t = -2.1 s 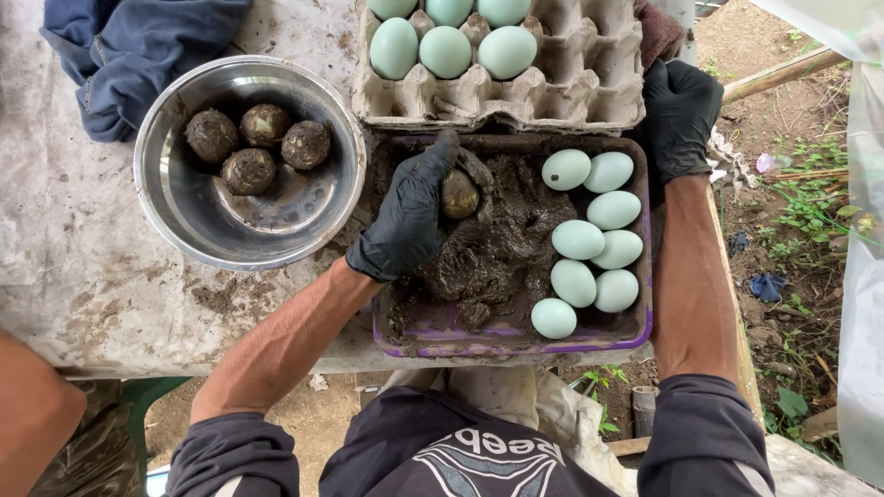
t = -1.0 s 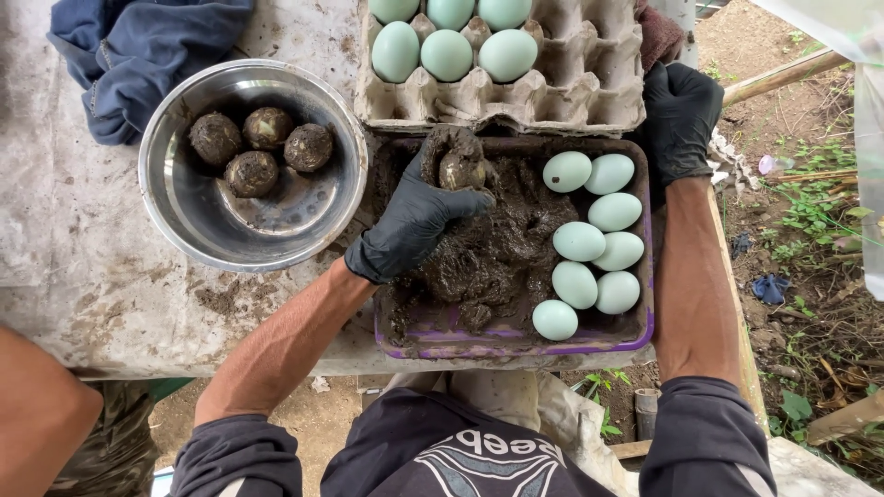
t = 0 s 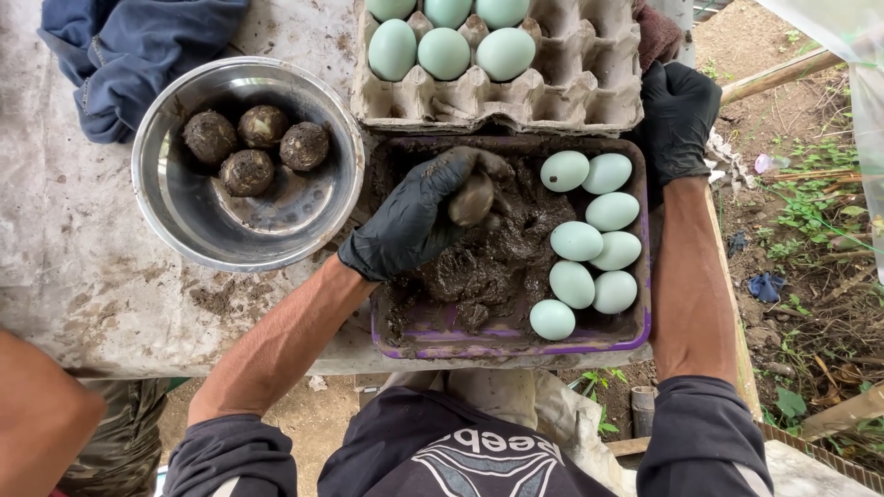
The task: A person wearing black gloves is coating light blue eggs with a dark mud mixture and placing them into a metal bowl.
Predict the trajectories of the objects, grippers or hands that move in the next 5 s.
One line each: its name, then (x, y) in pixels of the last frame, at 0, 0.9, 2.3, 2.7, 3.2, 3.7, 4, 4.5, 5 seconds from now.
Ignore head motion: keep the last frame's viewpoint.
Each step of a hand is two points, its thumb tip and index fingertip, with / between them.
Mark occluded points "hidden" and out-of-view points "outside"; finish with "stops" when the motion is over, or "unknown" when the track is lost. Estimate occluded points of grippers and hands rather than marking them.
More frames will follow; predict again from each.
mud-coated egg: (471, 197) (486, 178) (478, 186) (476, 187) (479, 193) (477, 192) (479, 185) (478, 179) (463, 182)
left hand: (464, 151)/(499, 175) (494, 205)/(497, 151) (468, 158)/(496, 148) (504, 215)/(506, 164) (469, 150)/(514, 169) (493, 211)/(502, 174) (489, 186)/(489, 182) (480, 200)/(501, 159) (490, 209)/(500, 153)

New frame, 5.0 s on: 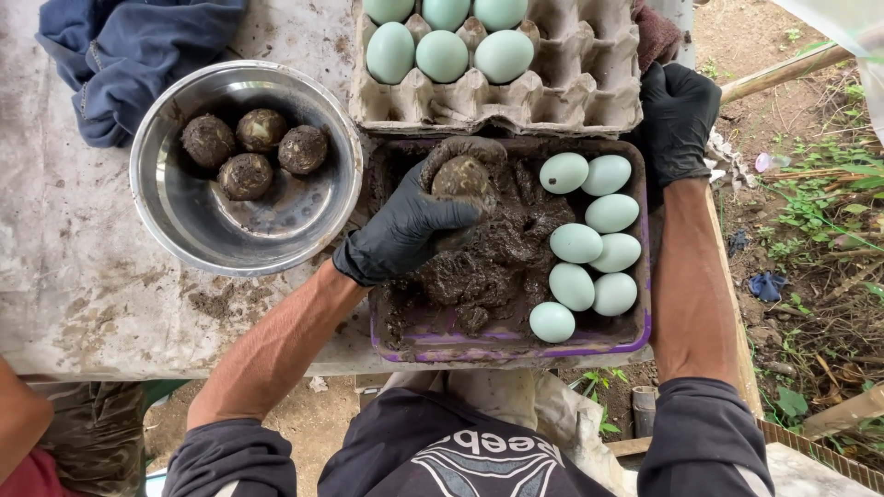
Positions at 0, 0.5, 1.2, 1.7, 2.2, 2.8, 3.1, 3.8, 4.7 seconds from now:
mud-coated egg: (461, 182) (485, 197) (500, 197) (492, 190) (485, 170) (472, 193) (466, 198) (480, 195) (486, 195)
left hand: (489, 210)/(498, 153) (467, 218)/(516, 149) (489, 210)/(515, 151) (485, 210)/(507, 163) (488, 202)/(490, 138) (485, 196)/(483, 160) (462, 158)/(484, 165) (478, 187)/(496, 162) (482, 169)/(511, 179)
right hand: (658, 62)/(669, 105) (659, 62)/(668, 104) (656, 61)/(667, 105) (727, 60)/(707, 70) (756, 423)/(654, 486) (812, 355)/(788, 298) (798, 199)/(828, 162) (697, 124)/(699, 115) (690, 120)/(688, 113)

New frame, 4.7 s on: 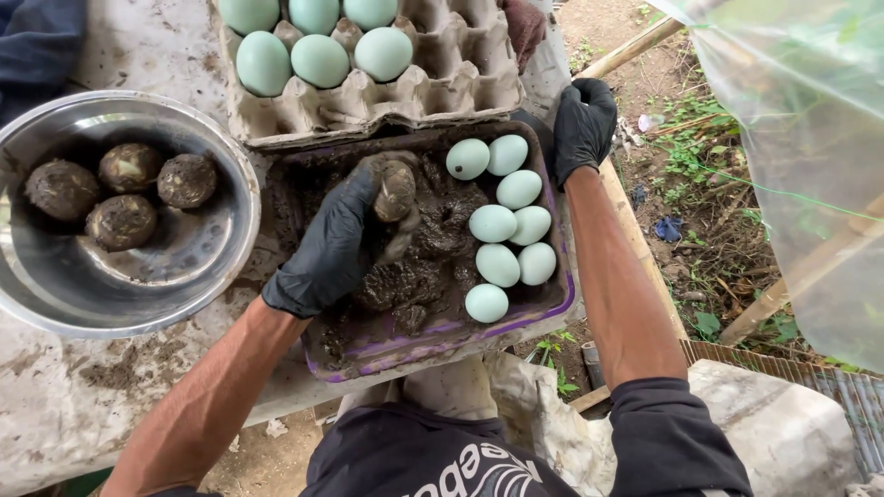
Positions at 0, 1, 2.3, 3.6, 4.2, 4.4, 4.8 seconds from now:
mud-coated egg: (394, 191) (376, 189) (382, 204) (390, 220) (386, 210) (386, 236) (392, 203)
left hand: (382, 165)/(415, 171) (368, 160)/(387, 186) (368, 175)/(396, 167) (408, 207)/(413, 209) (419, 220)/(408, 191) (380, 183)/(417, 217) (410, 234)/(403, 176)
right hand: (571, 92)/(569, 86) (586, 74)/(577, 82) (579, 81)/(575, 81) stops

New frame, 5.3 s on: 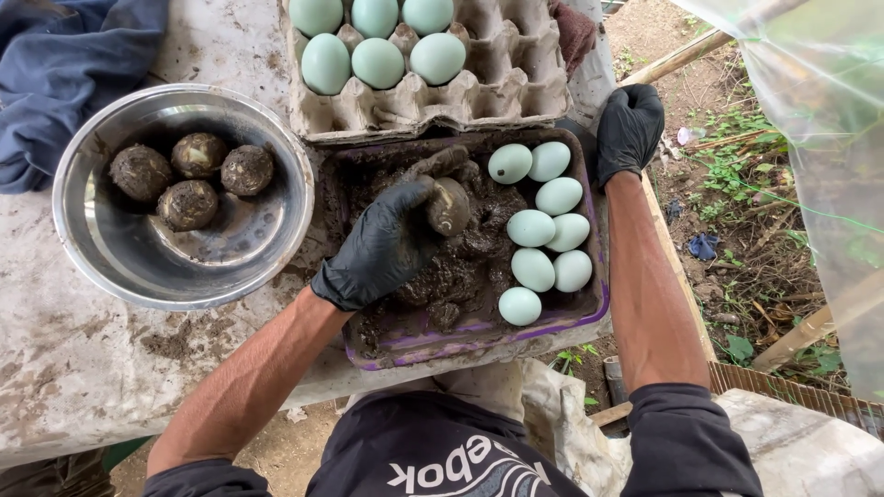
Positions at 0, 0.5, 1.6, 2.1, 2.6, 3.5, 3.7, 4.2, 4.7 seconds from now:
mud-coated egg: (446, 207) (445, 207) (453, 203) (431, 223) (444, 220) (444, 216) (454, 222) (435, 218) (448, 203)
left hand: (433, 186)/(455, 182) (435, 185)/(453, 195) (453, 203)/(450, 166) (431, 185)/(454, 194) (445, 193)/(463, 196) (461, 203)/(472, 185) (489, 241)/(480, 183) (437, 182)/(459, 183) (453, 222)/(456, 164)

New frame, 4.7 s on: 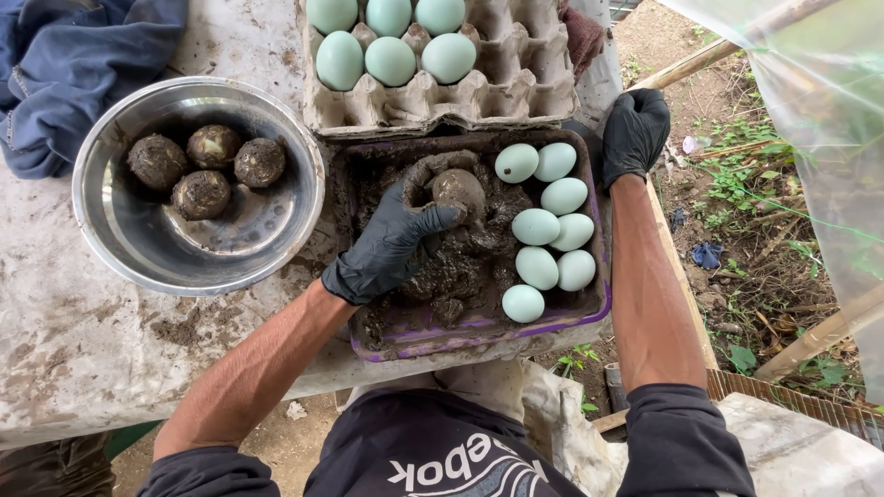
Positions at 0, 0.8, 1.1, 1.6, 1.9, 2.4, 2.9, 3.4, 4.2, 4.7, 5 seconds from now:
mud-coated egg: (457, 196) (240, 191) (178, 214) (161, 208) (152, 216) stops
light blue egg with dark spot: (517, 163) (517, 163) (517, 163) (517, 163) (517, 163) (522, 160) (508, 161) (467, 192) (448, 200) (451, 201) (456, 213)
left hand: (463, 214)/(466, 159) (277, 202)/(243, 162) (191, 223)/(181, 185) (151, 221)/(137, 165) (340, 201)/(335, 152) (489, 200)/(550, 151) (506, 168)/(521, 164) (473, 216)/(484, 170) (444, 225)/(475, 178) (437, 221)/(470, 174) (434, 225)/(476, 181)

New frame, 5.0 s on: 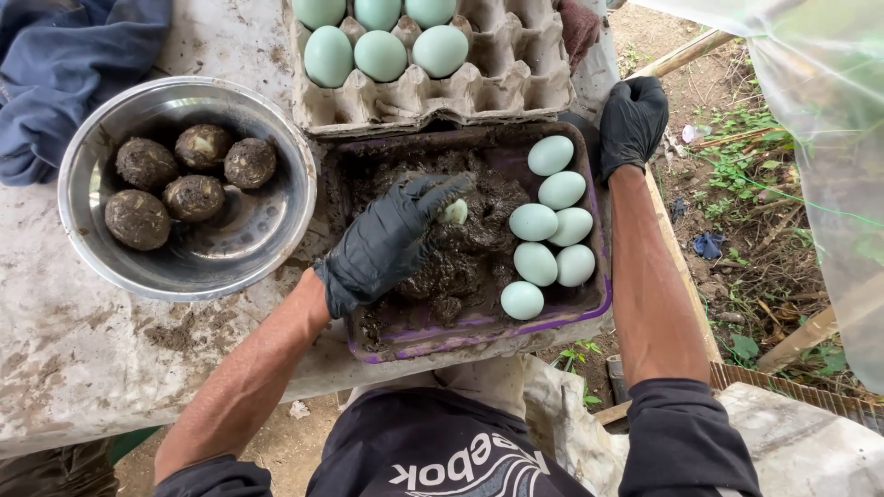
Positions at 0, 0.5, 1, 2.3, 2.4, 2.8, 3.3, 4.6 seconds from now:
light blue egg with dark spot: (447, 208) (447, 208) (441, 202) (423, 195) (421, 193) (424, 191) (442, 227) (445, 192)
left hand: (425, 221)/(466, 175) (438, 206)/(454, 176) (404, 211)/(455, 170) (455, 212)/(443, 162) (454, 207)/(448, 173) (434, 181)/(434, 158) (467, 236)/(463, 206) (465, 217)/(473, 159)

